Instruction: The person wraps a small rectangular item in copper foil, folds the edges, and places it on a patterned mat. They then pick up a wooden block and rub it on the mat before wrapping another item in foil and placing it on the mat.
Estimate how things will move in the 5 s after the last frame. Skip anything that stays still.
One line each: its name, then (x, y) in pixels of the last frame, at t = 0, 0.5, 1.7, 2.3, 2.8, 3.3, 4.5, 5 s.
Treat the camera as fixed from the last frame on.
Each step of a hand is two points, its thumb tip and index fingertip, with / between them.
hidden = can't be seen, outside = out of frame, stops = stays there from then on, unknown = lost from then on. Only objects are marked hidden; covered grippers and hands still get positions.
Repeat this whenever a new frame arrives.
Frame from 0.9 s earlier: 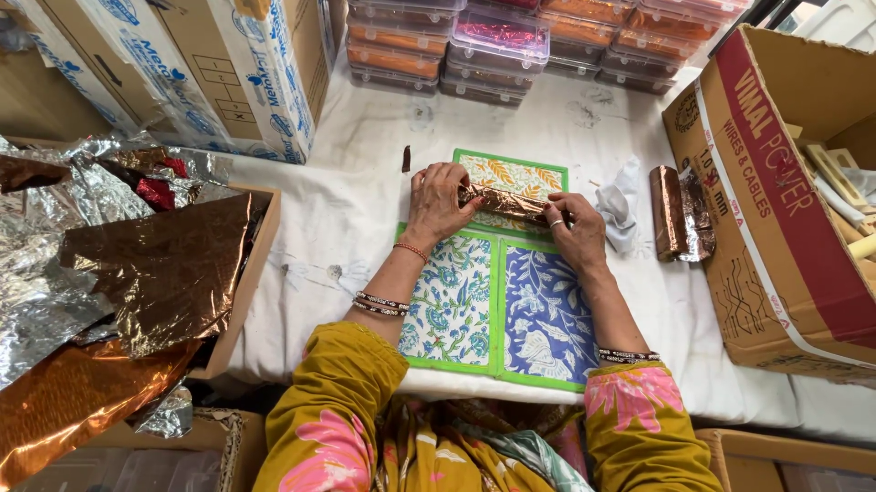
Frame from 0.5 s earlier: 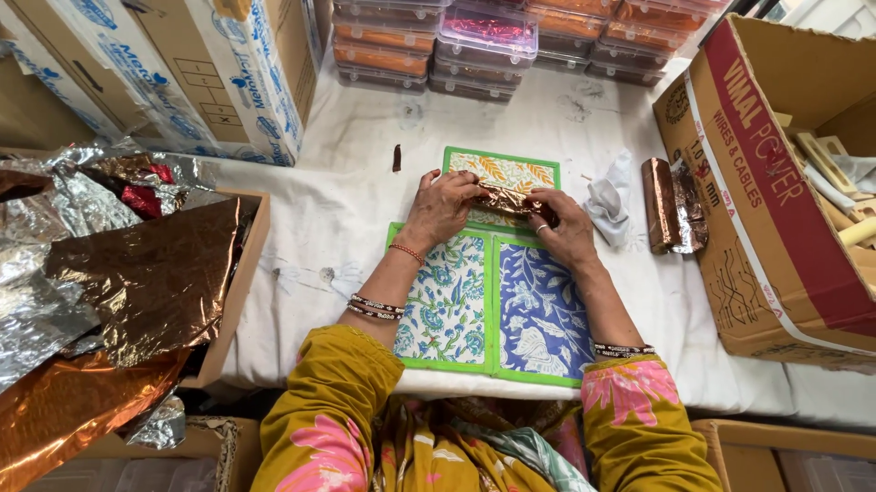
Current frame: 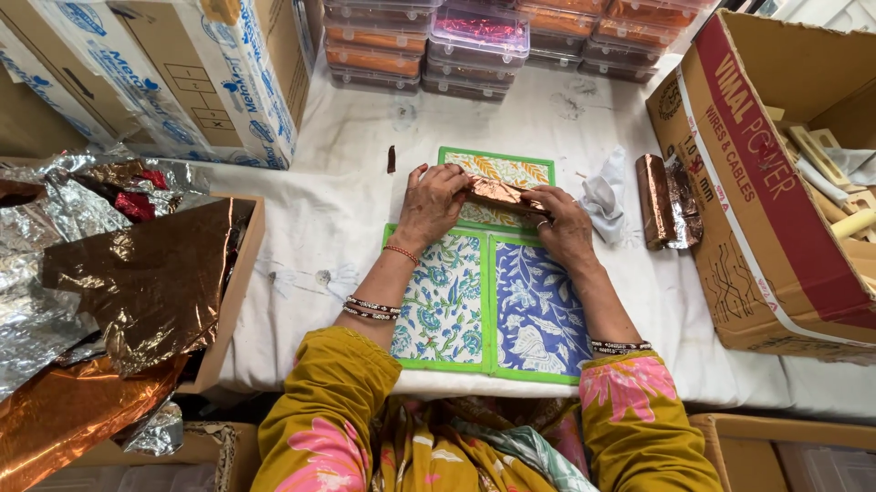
copper foil-wrapped block: (504, 197) (654, 146) (684, 195) stops
left hand: (462, 196)/(470, 181) (461, 198)/(469, 183) (463, 207)/(466, 194) (467, 212)/(466, 196) stops
right hand: (534, 219)/(526, 195) (659, 195)/(671, 180) (522, 206)/(537, 181) (511, 227)/(521, 196) (527, 226)/(532, 210) (702, 211)/(712, 191) (756, 241)/(751, 231) (794, 228)/(796, 205)

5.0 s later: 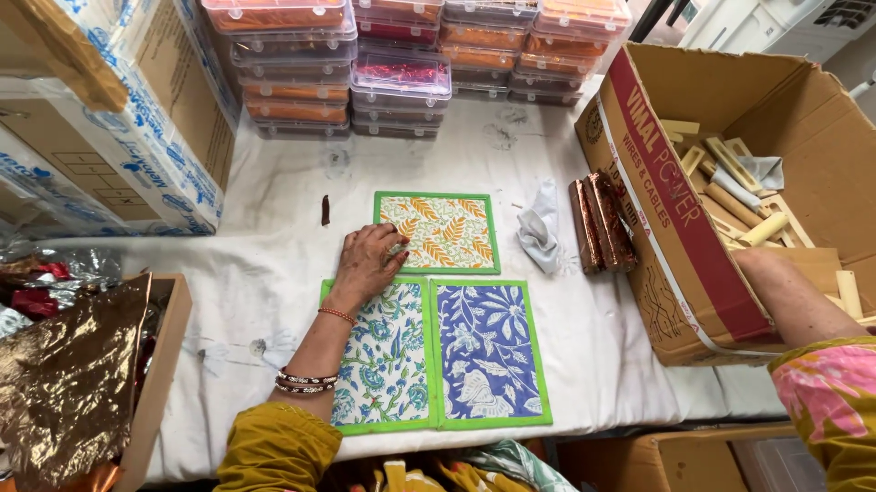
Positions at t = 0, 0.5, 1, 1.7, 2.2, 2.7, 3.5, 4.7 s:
grooved wooden block: hidden hidden hidden hidden hidden hidden (439, 239) (452, 255)
flat wooden slat: hidden (769, 212) hidden hidden hidden hidden (493, 223) (511, 242)
left hand: (405, 255)/(404, 242) (409, 254)/(409, 240) (411, 254)/(411, 240) (410, 256)/(410, 242) (411, 257)/(411, 241) (415, 253)/(414, 238) (417, 234)/(418, 215) (415, 248)/(425, 239)
right hand: (712, 238)/(712, 214) (741, 200)/(761, 164) (754, 269)/(727, 258) (767, 271)/(766, 259) (747, 259)/(741, 241) unknown

